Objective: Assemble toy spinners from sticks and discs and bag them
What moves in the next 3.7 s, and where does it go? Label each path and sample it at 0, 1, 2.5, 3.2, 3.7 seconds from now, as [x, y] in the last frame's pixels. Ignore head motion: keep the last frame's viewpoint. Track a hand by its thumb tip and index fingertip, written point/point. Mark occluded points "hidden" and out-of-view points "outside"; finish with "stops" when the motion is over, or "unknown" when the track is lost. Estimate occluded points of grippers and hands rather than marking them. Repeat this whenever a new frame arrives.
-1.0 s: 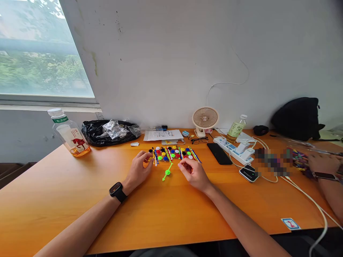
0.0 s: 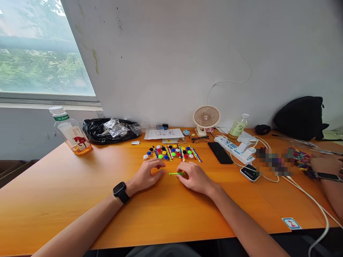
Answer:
yellow stick: hidden [192, 168] [170, 166] [169, 165] [171, 169]
left hand: [165, 170]/[167, 169] [153, 158]/[156, 158] [165, 169]/[168, 168] [155, 158]/[157, 153] [165, 171]/[168, 170]
right hand: [179, 175]/[178, 175] [189, 168]/[188, 168] [175, 165]/[173, 164] [178, 164]/[176, 161] [176, 168]/[174, 165]

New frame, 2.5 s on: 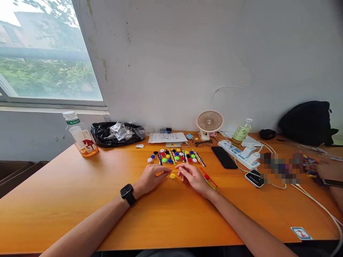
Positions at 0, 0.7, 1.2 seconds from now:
left hand: [169, 173]/[172, 173] [159, 162]/[161, 157] [169, 175]/[172, 174]

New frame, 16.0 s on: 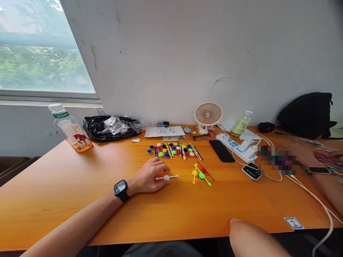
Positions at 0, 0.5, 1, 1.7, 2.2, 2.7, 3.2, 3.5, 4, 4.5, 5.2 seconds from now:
white spinner: [167, 177] [168, 171] [169, 171] [168, 170] [168, 170] [168, 170] [168, 170] [168, 170] [168, 170] [167, 166] [184, 168]
blue disc: [150, 151] [150, 151] [150, 151] [150, 151] [150, 151] [150, 151] hidden hidden hidden hidden [155, 159]
blue stick: hidden hidden hidden hidden hidden [157, 153] [157, 153] [156, 154] [153, 153] [150, 153] [152, 163]
left hand: [170, 181]/[171, 174] [169, 173]/[171, 172] [168, 174]/[171, 174] [164, 170]/[170, 158] [157, 158]/[162, 152] [151, 154]/[151, 148] [154, 155]/[159, 152] [153, 156]/[159, 154] [153, 156]/[157, 155] [151, 155]/[154, 155] [161, 160]/[163, 161]

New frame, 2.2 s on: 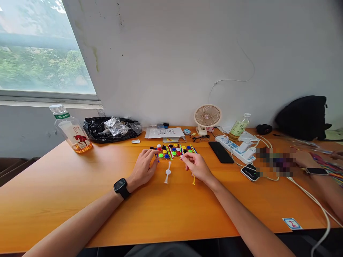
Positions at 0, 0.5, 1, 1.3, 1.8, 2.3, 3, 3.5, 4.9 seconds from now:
white spinner: [168, 172] [168, 172] [168, 172] [168, 172] [168, 172] [168, 167] [182, 169] [209, 173] [209, 173]
blue disc: [150, 153] [150, 153] hidden hidden hidden hidden [155, 161] [173, 176] [171, 172]
blue stick: hidden [157, 155] [157, 155] [156, 155] [153, 155] [150, 155] [152, 164] [166, 175] [166, 184]
left hand: [157, 159]/[162, 153] [151, 155]/[151, 150] [154, 157]/[159, 153] [154, 158]/[159, 156] [153, 158]/[157, 157] [151, 156]/[154, 157] [161, 161]/[163, 163] [171, 180]/[174, 173] [169, 174]/[171, 175]
right hand: [181, 157]/[181, 161] [186, 152]/[187, 159] [182, 157]/[184, 163] [181, 158]/[184, 164] [181, 158]/[184, 164] [168, 185]/[169, 181] [186, 165]/[196, 170] [177, 178]/[178, 178] [173, 185]/[173, 187]

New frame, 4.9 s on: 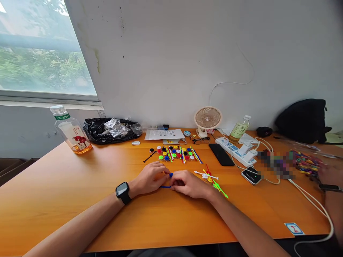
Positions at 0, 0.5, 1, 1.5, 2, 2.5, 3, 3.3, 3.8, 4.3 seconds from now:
blue stick: [166, 187] [172, 173] [172, 175] [171, 176] [171, 176] [171, 176] [171, 176] [171, 176] [171, 176] [169, 177]
black stick: [150, 156] [150, 156] [150, 156] [150, 156] [150, 156] [151, 156] [152, 155] [153, 156] [141, 147] [146, 154]
black disc: [152, 150] [152, 150] [152, 150] [152, 150] [152, 150] [152, 150] [152, 150] [152, 150] [152, 150] [146, 158]
left hand: [169, 177]/[171, 178] [168, 174]/[170, 176] [168, 178]/[173, 178] [169, 180]/[173, 171] [152, 157]/[154, 152] [151, 158]/[154, 153] [151, 157]/[153, 157] [150, 157]/[151, 159] [141, 149]/[144, 150] [149, 158]/[146, 162]
right hand: [172, 188]/[173, 190] [175, 170]/[175, 171] [174, 170]/[174, 172] [177, 165]/[176, 166] [181, 158]/[185, 167] [180, 160]/[186, 169] [179, 161]/[185, 170] [180, 161]/[186, 169] [180, 161]/[185, 169] [170, 180]/[169, 178]

